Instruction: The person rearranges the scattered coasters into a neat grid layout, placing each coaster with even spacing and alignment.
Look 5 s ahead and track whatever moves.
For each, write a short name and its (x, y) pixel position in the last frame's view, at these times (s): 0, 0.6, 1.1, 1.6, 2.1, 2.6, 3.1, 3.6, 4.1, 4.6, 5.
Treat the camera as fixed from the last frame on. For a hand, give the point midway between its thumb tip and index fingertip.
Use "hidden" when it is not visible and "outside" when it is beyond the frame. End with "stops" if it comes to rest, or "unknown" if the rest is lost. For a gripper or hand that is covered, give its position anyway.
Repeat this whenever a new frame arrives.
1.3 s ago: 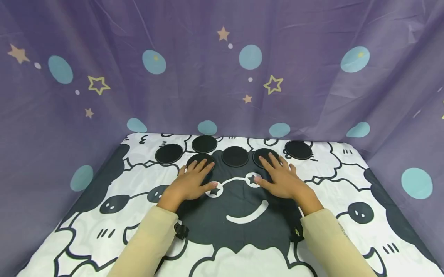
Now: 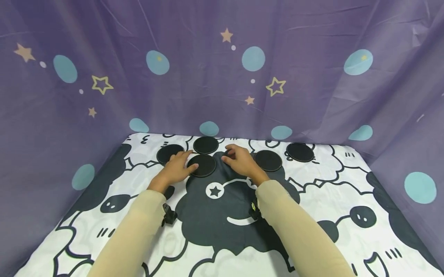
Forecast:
round black coaster: (202, 165) (202, 165) (201, 166) (201, 165) (201, 165) (203, 167) (204, 170) (207, 173) (208, 181) (209, 185) (209, 186)
left hand: (190, 157) (183, 158) (183, 161) (182, 160) (183, 159) (185, 162) (186, 164) (189, 168) (190, 175) (191, 178) (190, 179)
right hand: (218, 152) (211, 156) (210, 160) (212, 160) (209, 162) (212, 163) (214, 166) (218, 169) (219, 178) (219, 181) (218, 183)

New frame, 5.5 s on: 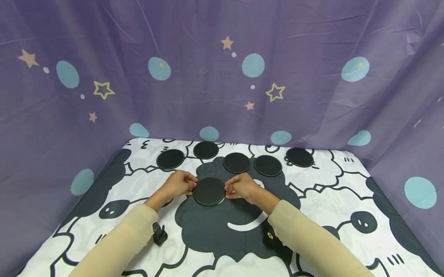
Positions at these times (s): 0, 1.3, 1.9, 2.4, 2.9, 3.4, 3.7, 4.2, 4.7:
left hand: (191, 184) (204, 171) (214, 166) (219, 161) (221, 159) (221, 157) (220, 158) (220, 158) (221, 164)
right hand: (220, 188) (237, 174) (242, 161) (244, 160) (243, 160) (243, 160) (244, 161) (246, 163) (247, 167)

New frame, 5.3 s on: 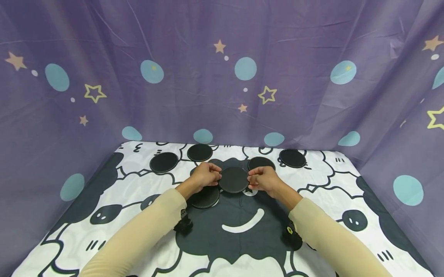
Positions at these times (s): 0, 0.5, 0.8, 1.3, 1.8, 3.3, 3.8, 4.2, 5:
round black coaster: (234, 179) (235, 187) (235, 190) (235, 193) stops
left hand: (217, 175) (218, 181) (217, 185) (218, 187) (218, 190) (222, 186) (230, 178) (236, 174) (241, 166)
right hand: (243, 177) (246, 184) (246, 188) (246, 190) (245, 191) (249, 186) (259, 175) (266, 167) (272, 164)

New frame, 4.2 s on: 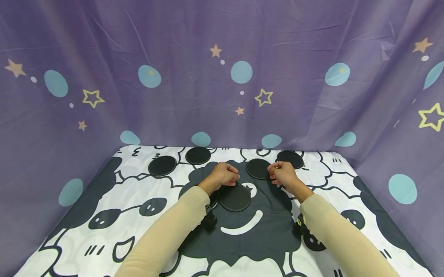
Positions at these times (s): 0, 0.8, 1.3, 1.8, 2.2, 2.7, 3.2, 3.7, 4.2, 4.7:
round black coaster: (259, 168) (259, 168) (259, 168) (260, 169) (259, 167) (258, 166) (259, 166) (261, 170) (263, 175) (266, 181)
left hand: (234, 176) (239, 168) (243, 167) (240, 166) (241, 165) (242, 164) (242, 163) (244, 166) (245, 171) (247, 176)
right hand: (264, 169) (270, 165) (266, 166) (267, 166) (268, 166) (267, 166) (268, 164) (269, 169) (271, 174) (274, 179)

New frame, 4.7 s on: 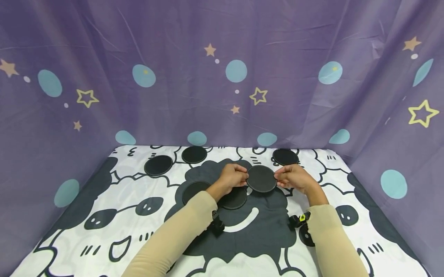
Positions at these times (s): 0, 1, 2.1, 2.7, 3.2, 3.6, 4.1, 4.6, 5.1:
round black coaster: (262, 178) (262, 192) (263, 195) stops
left hand: (243, 174) (244, 188) (244, 190) (245, 189) (249, 180) (254, 172) (260, 164) (269, 162) (273, 159)
right hand: (270, 176) (272, 189) (273, 191) (273, 188) (276, 180) (280, 171) (287, 162) (292, 159) (291, 156)

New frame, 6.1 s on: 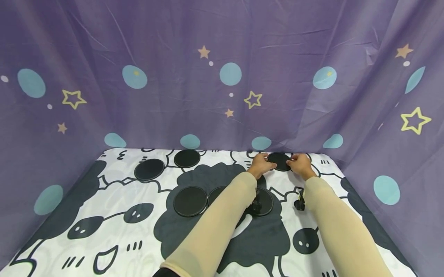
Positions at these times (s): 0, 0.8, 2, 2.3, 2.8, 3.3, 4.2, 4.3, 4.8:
round black coaster: (280, 162) (276, 160) (262, 169) (254, 177) (241, 191) (225, 205) (196, 226) (195, 228) (186, 235)
left hand: (267, 159) (259, 157) (244, 166) (237, 173) (223, 187) (207, 198) (181, 215) (179, 217) (170, 224)
right hand: (284, 160) (282, 157) (269, 166) (263, 173) (252, 188) (238, 201) (211, 220) (209, 222) (200, 230)

